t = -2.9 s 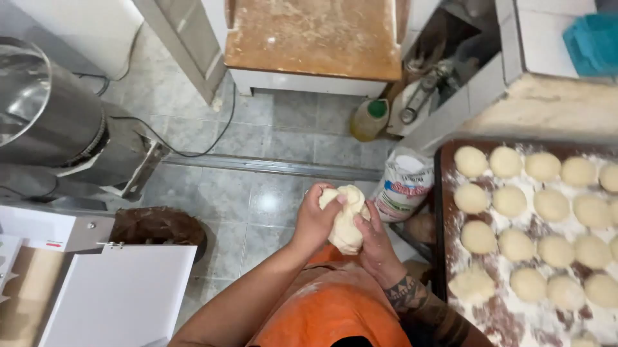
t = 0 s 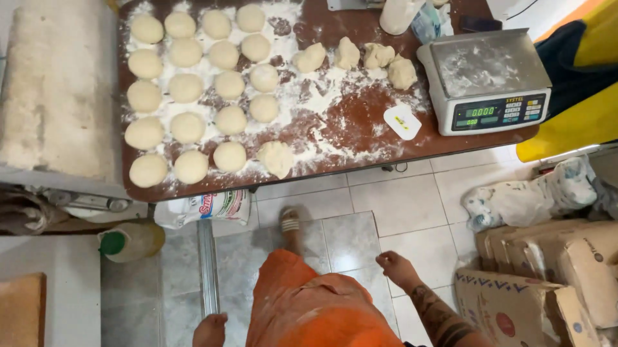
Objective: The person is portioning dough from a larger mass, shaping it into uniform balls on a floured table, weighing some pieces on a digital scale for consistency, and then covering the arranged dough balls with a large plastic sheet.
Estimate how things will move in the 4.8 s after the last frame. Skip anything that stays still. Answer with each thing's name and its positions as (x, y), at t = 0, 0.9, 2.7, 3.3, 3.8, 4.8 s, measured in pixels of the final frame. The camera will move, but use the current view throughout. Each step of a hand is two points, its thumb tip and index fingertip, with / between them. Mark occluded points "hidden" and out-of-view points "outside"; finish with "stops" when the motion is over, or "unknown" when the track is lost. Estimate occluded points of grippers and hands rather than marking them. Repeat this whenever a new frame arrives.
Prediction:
dough portion: (276, 158) (353, 97) (341, 102) (347, 83) (343, 100) (346, 103)
left hand: (228, 297)/(230, 308) (347, 98)/(338, 101) (323, 101)/(329, 103) (331, 93)/(340, 101) (332, 96)/(339, 106) (328, 88)/(339, 99)
right hand: (377, 258)/(379, 259) (355, 89)/(349, 96) (352, 86)/(345, 82) (348, 81)/(342, 77) (343, 97)/(342, 105) (338, 107)/(342, 110)

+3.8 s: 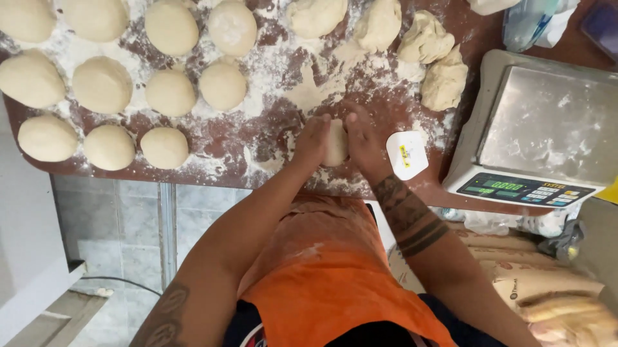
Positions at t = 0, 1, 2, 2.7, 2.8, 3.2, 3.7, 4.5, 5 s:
dough portion: (334, 142) (331, 155) (345, 149) (339, 146) (341, 153) (340, 150) (343, 151) (341, 156) (337, 151)
left hand: (325, 117)/(334, 122) (320, 112)/(337, 115) (322, 111)/(350, 115) (327, 115)/(346, 118) (331, 117)/(342, 119) (331, 115)/(350, 120) (331, 114)/(361, 117) (325, 115)/(352, 120) (333, 117)/(345, 131)
right hand: (342, 118)/(340, 117) (326, 140)/(332, 141) (344, 129)/(353, 140) (342, 134)/(352, 142) (344, 137)/(350, 143) (334, 146)/(344, 145) (337, 142)/(349, 140) (336, 137)/(347, 147) (331, 147)/(345, 148)

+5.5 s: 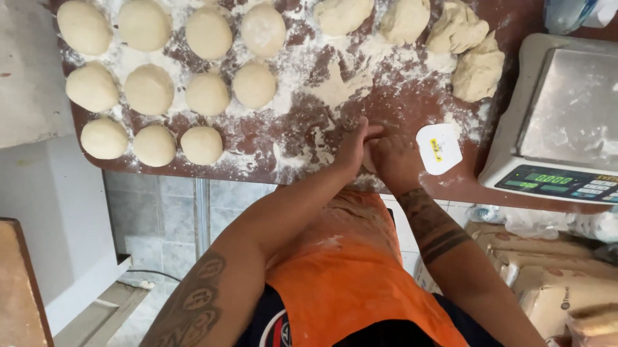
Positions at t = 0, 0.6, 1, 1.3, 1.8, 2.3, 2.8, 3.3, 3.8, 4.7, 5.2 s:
dough portion: (372, 154) (347, 164) (254, 139) (254, 138) (246, 139) stops
dough portion: (343, 13) (343, 13) (343, 13) (343, 13) (343, 13) (327, 94) (360, 118) (341, 116) (353, 104) (355, 135) (362, 151)
left hand: (359, 118)/(382, 127) (342, 136)/(354, 135) (240, 133)/(239, 140) (255, 140)/(232, 117) (244, 157)/(226, 138) (310, 83)/(289, 73) (362, 104)/(353, 91) (304, 118)/(312, 123) (298, 138)/(301, 139) (349, 98)/(348, 105) (362, 124)/(353, 121)
right hand: (371, 146)/(383, 151) (351, 135)/(347, 148) (376, 167)/(389, 144) (375, 176)/(386, 160) (347, 48)/(347, 3) (317, 89)/(320, 76) (379, 96)/(372, 106) (348, 96)/(356, 95) (343, 105)/(348, 110) (391, 117)/(382, 104) (362, 129)/(358, 132)

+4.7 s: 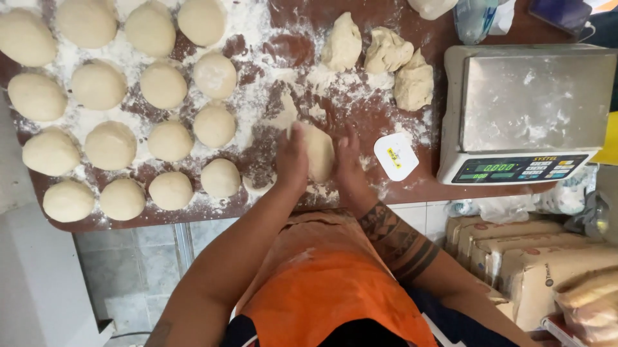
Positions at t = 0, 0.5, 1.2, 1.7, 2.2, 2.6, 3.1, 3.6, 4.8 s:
dough portion: (318, 154) (330, 167) (327, 166) (326, 167) (324, 170) (325, 171) (319, 175) (322, 176) (323, 180)
left hand: (303, 123)/(306, 128) (321, 144)/(314, 141) (322, 142)/(323, 148) (300, 150)/(302, 153) (287, 147)/(310, 139) (282, 149)/(315, 141) (297, 148)/(322, 145) stops
right hand: (342, 136)/(334, 124) (324, 148)/(322, 151) (331, 136)/(319, 140) (318, 170)/(324, 161) (319, 154)/(328, 163) (316, 161)/(323, 167) (316, 162)/(321, 160) (315, 170)/(323, 162) (316, 166)/(329, 162)

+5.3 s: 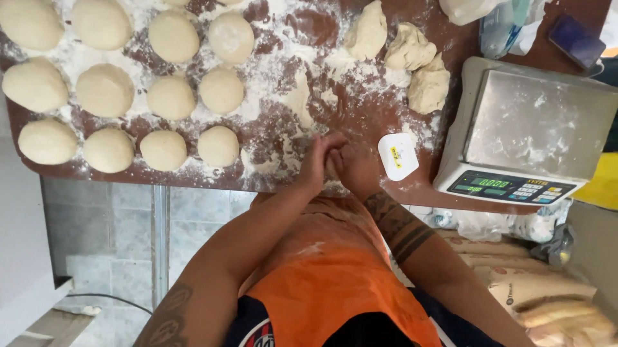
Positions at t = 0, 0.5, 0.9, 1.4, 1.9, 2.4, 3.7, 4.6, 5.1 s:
dough portion: (334, 164) (347, 174) (355, 177) (355, 173) (325, 144) outside outside hidden hidden
dough portion: (367, 32) (367, 32) (367, 32) (367, 32) (367, 32) hidden (389, 33) (363, 154) (347, 151)
left hand: (312, 138)/(339, 138) (322, 136)/(326, 144) (317, 147)/(330, 142) (320, 148)/(346, 137) (304, 134)/(308, 129) (179, 162)/(190, 151) (288, 150)/(291, 141) (388, 138)/(371, 130) (339, 136)/(332, 131)
right hand: (330, 154)/(343, 162) (336, 167)/(347, 164) (342, 171)/(346, 164) (344, 166)/(350, 156) (318, 158)/(323, 123) outside (409, 34)/(410, 12) (391, 132)/(373, 131) (347, 156)/(354, 150)

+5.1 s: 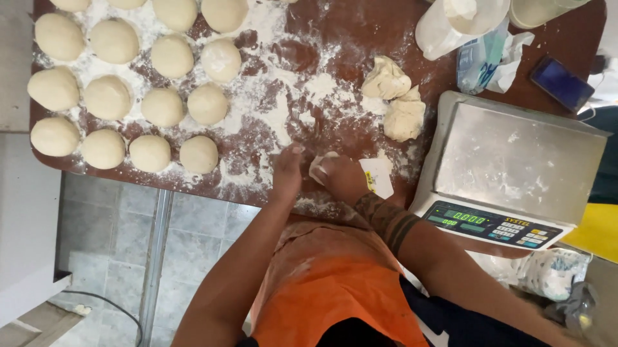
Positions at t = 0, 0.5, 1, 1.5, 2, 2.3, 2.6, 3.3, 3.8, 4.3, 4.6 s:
dough portion: (323, 169) (322, 162) (308, 159) (321, 178) (328, 175) (319, 151) (318, 172) (307, 166) (315, 173) (317, 177) (313, 173)
left hand: (297, 147)/(298, 144) (305, 147)/(312, 151) (285, 141)/(301, 150) (302, 151)/(306, 152) (310, 148)/(311, 152) (299, 132)/(306, 136) (275, 153)/(299, 156) (285, 147)/(310, 142) (288, 151)/(314, 150) (284, 153)/(305, 150) (289, 154)/(311, 147)
right hand: (315, 170)/(324, 166) (312, 156)/(315, 150) (317, 142)/(319, 130) (314, 147)/(312, 151) (315, 149)/(316, 155) (309, 145)/(312, 132) (315, 165)/(312, 160) (297, 166)/(309, 150) (301, 163)/(313, 164) (310, 172)/(316, 174) (299, 170)/(310, 167)

